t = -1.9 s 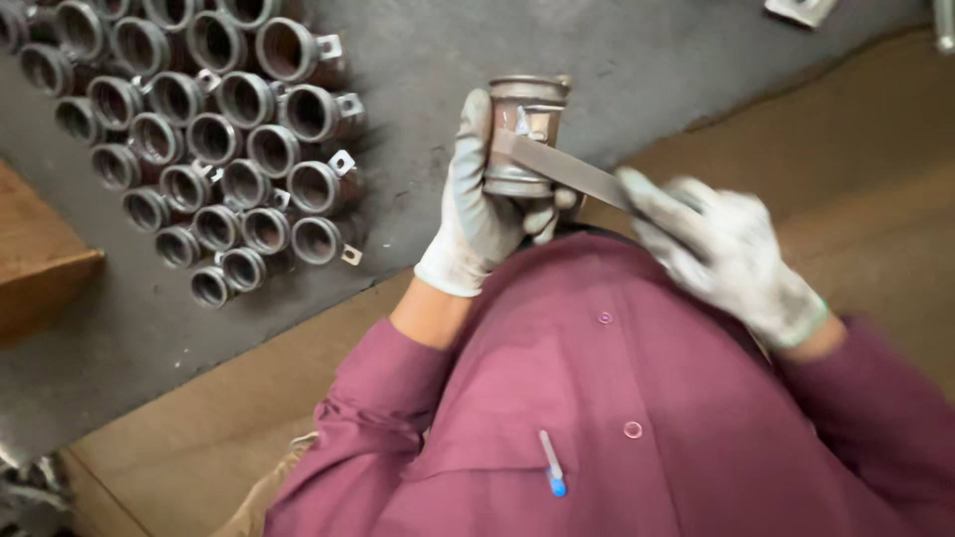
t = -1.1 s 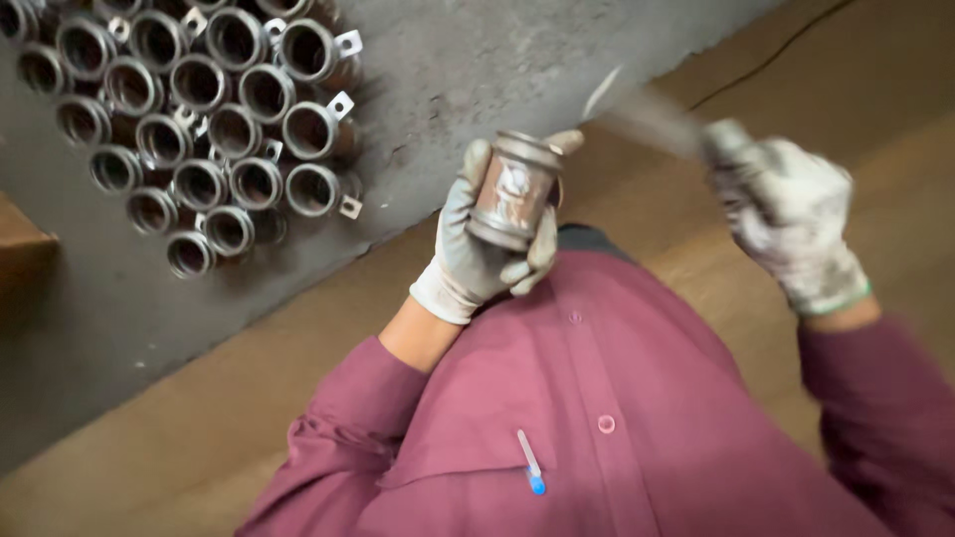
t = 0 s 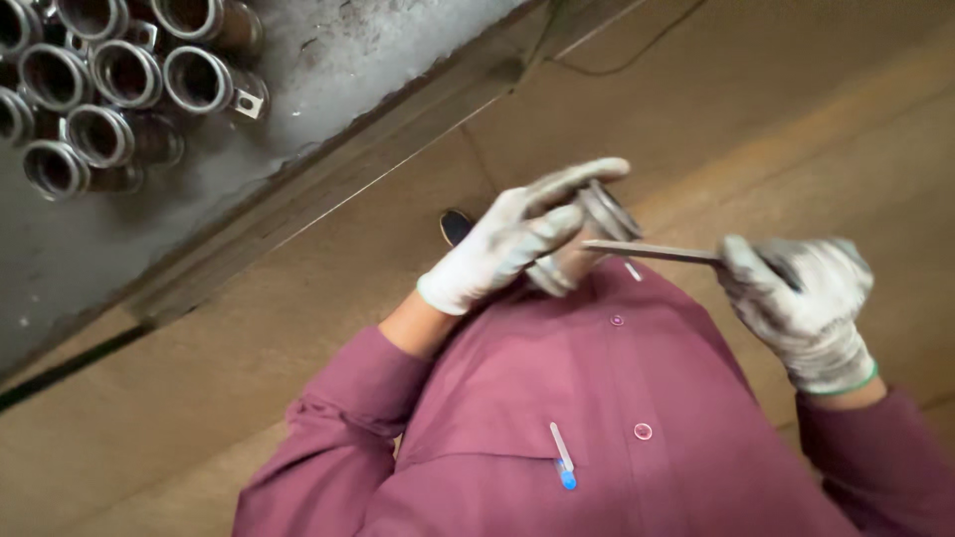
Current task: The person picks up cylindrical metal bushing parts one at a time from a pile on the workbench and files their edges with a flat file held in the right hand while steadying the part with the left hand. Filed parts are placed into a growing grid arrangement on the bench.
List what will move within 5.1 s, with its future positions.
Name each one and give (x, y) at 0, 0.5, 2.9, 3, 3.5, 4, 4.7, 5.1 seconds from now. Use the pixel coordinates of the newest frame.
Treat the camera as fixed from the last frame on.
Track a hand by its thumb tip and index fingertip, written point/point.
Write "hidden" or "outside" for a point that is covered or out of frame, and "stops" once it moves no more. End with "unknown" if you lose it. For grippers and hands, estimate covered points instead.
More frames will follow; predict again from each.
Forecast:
flat metal file: (664, 254) (816, 96) outside outside outside outside outside outside
cylindrical metal bushing with tab: (582, 239) (654, 102) outside hidden hidden hidden hidden hidden
left hand: (554, 210)/(602, 162) (612, 75)/(716, 34) unknown
right hand: (726, 254)/(718, 231) (818, 165)/(827, 127) (747, 10)/outside (731, 6)/outside outside outside outside outside

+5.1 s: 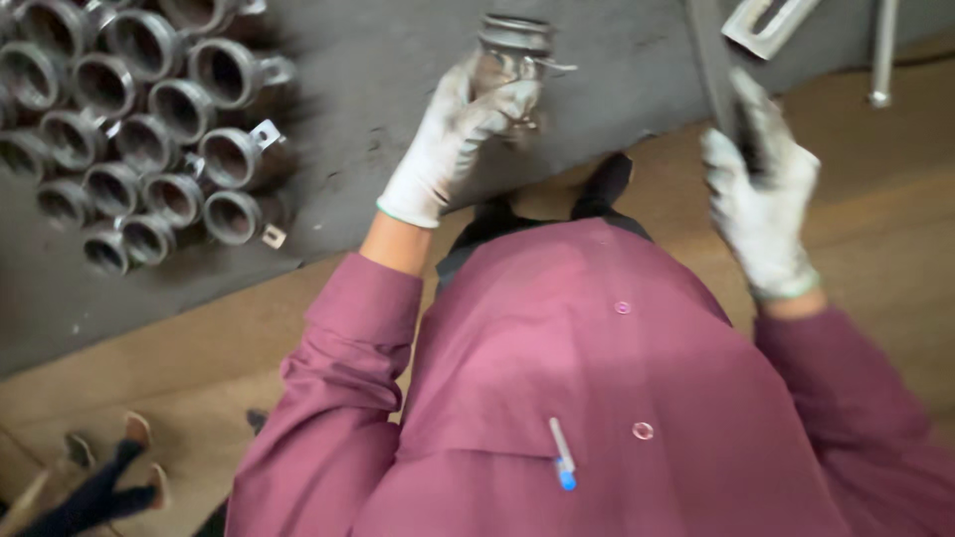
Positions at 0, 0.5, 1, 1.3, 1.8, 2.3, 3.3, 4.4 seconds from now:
flat metal file: (713, 67) (606, 174) (654, 130) (558, 176) (643, 107) (670, 136) (673, 9) outside
cylindrical metal bushing with tab: (510, 75) (513, 118) (496, 152) (525, 152) (498, 172) (481, 200) (481, 197) (476, 125)
left hand: (519, 99)/(530, 65) (459, 90)/(518, 102) (455, 112)/(556, 116) (468, 111)/(557, 108) (447, 128)/(571, 108) (442, 145)/(566, 135) (438, 169)/(554, 123) (494, 150)/(454, 83)
right hand: (710, 143)/(723, 87) (658, 220)/(655, 174) (714, 195)/(691, 153) (637, 223)/(621, 183) (711, 160)/(708, 128) (726, 192)/(720, 148) (697, 105)/(710, 56) (694, 47)/outside

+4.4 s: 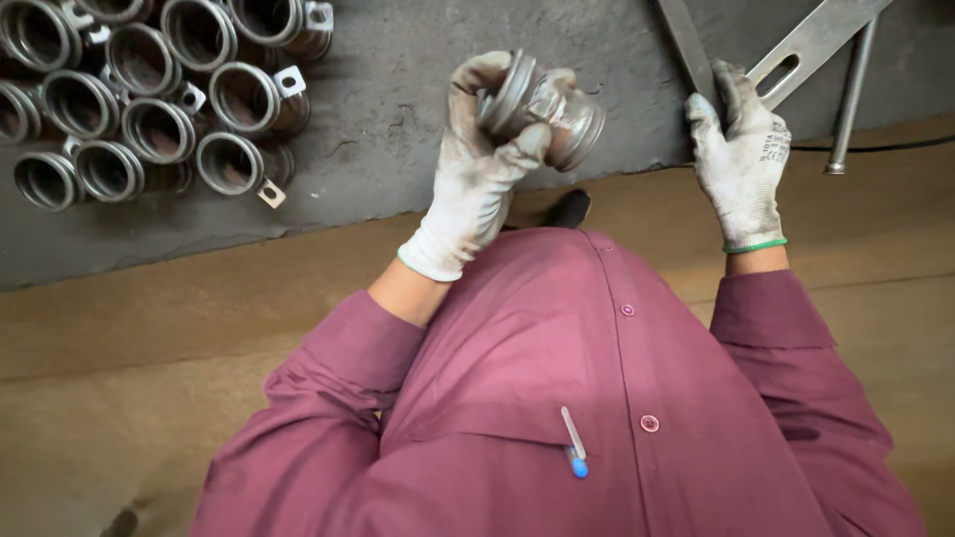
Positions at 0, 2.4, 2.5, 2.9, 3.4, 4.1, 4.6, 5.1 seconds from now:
flat metal file: (688, 48) (699, 16) (713, 6) (647, 116) (600, 120) (587, 108) (596, 101) (657, 72)
cylindrical metal bushing with tab: (543, 112) outside outside hidden hidden hidden hidden hidden
cylindrical metal bushing with tab: hidden hidden hidden (567, 94) (565, 97) (556, 99) (545, 101) (553, 112)
right hand: (695, 99)/(720, 65) (701, 95)/(720, 73) (708, 96)/(724, 73) (667, 183)/(673, 155) (621, 157)/(637, 123) (612, 147)/(632, 118) (618, 144)/(634, 115) (666, 121)/(668, 120)

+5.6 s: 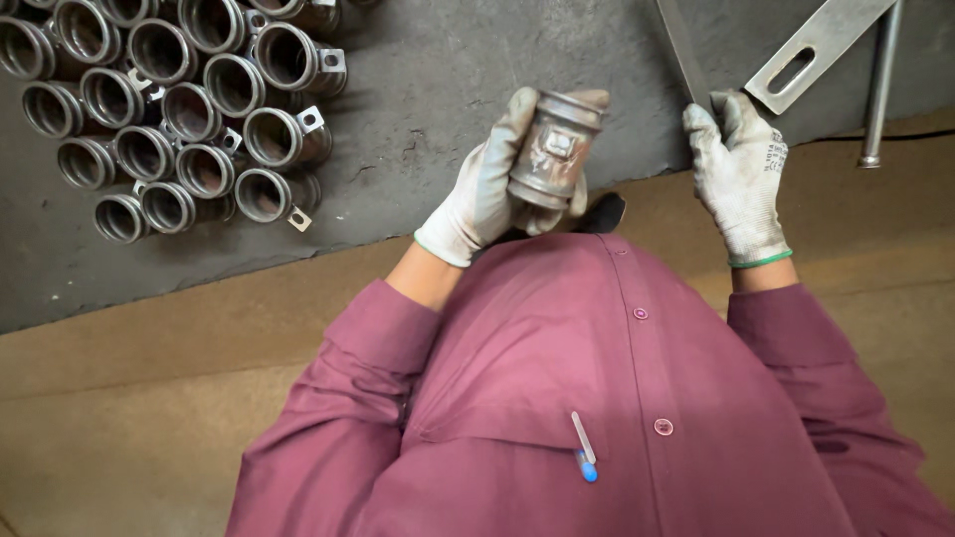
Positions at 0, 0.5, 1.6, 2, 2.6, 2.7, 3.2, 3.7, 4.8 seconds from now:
flat metal file: (682, 52) (654, 160) (649, 171) (633, 163) (629, 103) (597, 93) (591, 96) (588, 127) (633, 132)
cylindrical metal bushing with tab: (554, 149) (549, 164) (551, 166) (553, 151) (540, 123) (546, 125) (536, 107) stops
left hand: (511, 88)/(602, 101) (510, 107)/(594, 143) (510, 120)/(594, 148) (497, 117)/(583, 120) (508, 80)/(558, 112) (523, 77)/(562, 120) (541, 143)/(510, 81) (550, 129)/(514, 100) (557, 118)/(520, 112)
right hand: (693, 108)/(701, 107) (685, 201)/(695, 179) (678, 210)/(685, 172) (668, 212)/(672, 160) (643, 177)/(656, 132) (592, 144)/(609, 93) (580, 127)/(582, 87) (623, 191)/(619, 140) (659, 209)/(659, 154)

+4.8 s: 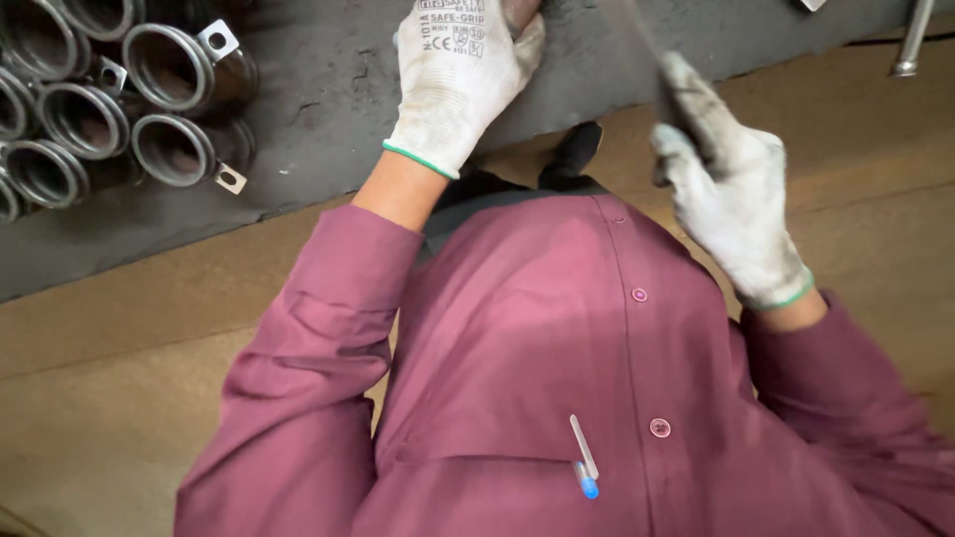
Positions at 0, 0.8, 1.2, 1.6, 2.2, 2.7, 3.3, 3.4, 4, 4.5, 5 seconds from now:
flat metal file: (639, 33) (597, 27) (638, 58) (599, 48) (555, 49) (566, 41) (706, 5) outside outside (588, 33) (572, 29)
cylindrical metal bushing with tab: (518, 12) (520, 11) (505, 18) (507, 18) (519, 7) (527, 19) (558, 51) (552, 57) (511, 26) outside (543, 19)
left hand: (540, 19)/(493, 14) (536, 14)/(501, 14) (530, 10)/(496, 35) (530, 8)/(497, 32) (531, 28)/(503, 24) (539, 32)/(514, 23) (544, 100)/outside (526, 107)/outside (515, 77)/outside (549, 18)/outside (558, 41)/(522, 2)
right hand: (668, 131)/(670, 61) (636, 104)/(636, 28) (673, 137)/(674, 70) (655, 123)/(636, 61) (646, 131)/(612, 70) (652, 139)/(634, 79) (716, 69)/(740, 1) (699, 54)/outside (684, 50)/outside (649, 146)/(647, 73) (618, 119)/(588, 33)

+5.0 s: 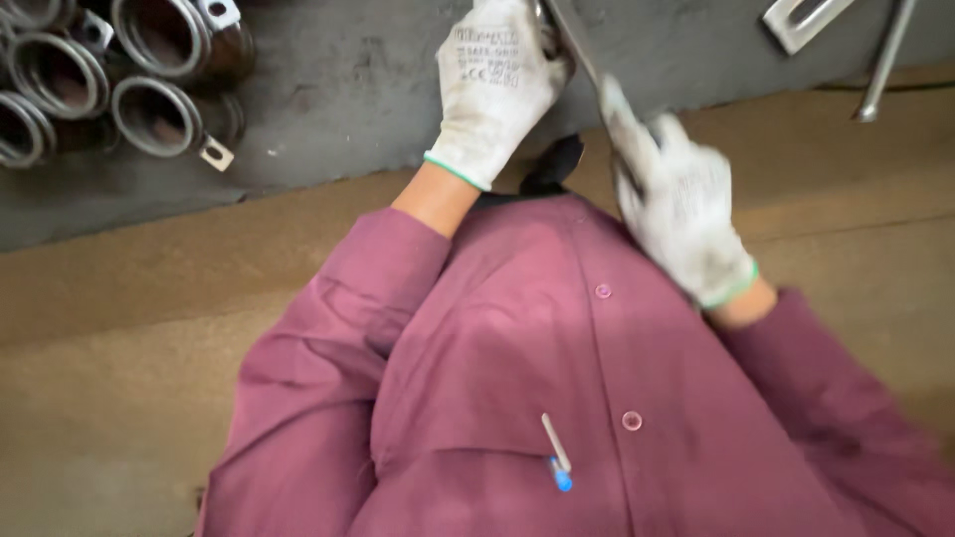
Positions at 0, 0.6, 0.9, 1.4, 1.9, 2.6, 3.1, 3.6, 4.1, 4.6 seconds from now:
flat metal file: (575, 42) (550, 28) (530, 5) (541, 18) (581, 72) (536, 20) (692, 42) outside outside outside
cylindrical metal bushing with tab: (545, 30) (536, 31) (535, 19) (532, 15) (531, 25) (528, 33) (540, 11) (528, 40) (494, 21) (399, 29)
left hand: (556, 53)/(525, 11) (553, 43)/outside (550, 37)/outside (543, 48)/outside (542, 46)/outside (550, 52)/(518, 11) (540, 30)/outside (459, 23)/(560, 31) (415, 2)/(559, 10) (429, 69)/outside
right hand: (610, 133)/(590, 48) (589, 124)/(577, 77) (590, 123)/(578, 78) (595, 126)/(572, 50) (611, 169)/(601, 101) (592, 123)/(574, 65) (687, 133)/(736, 52) (676, 53)/outside (673, 54)/outside (670, 46)/outside

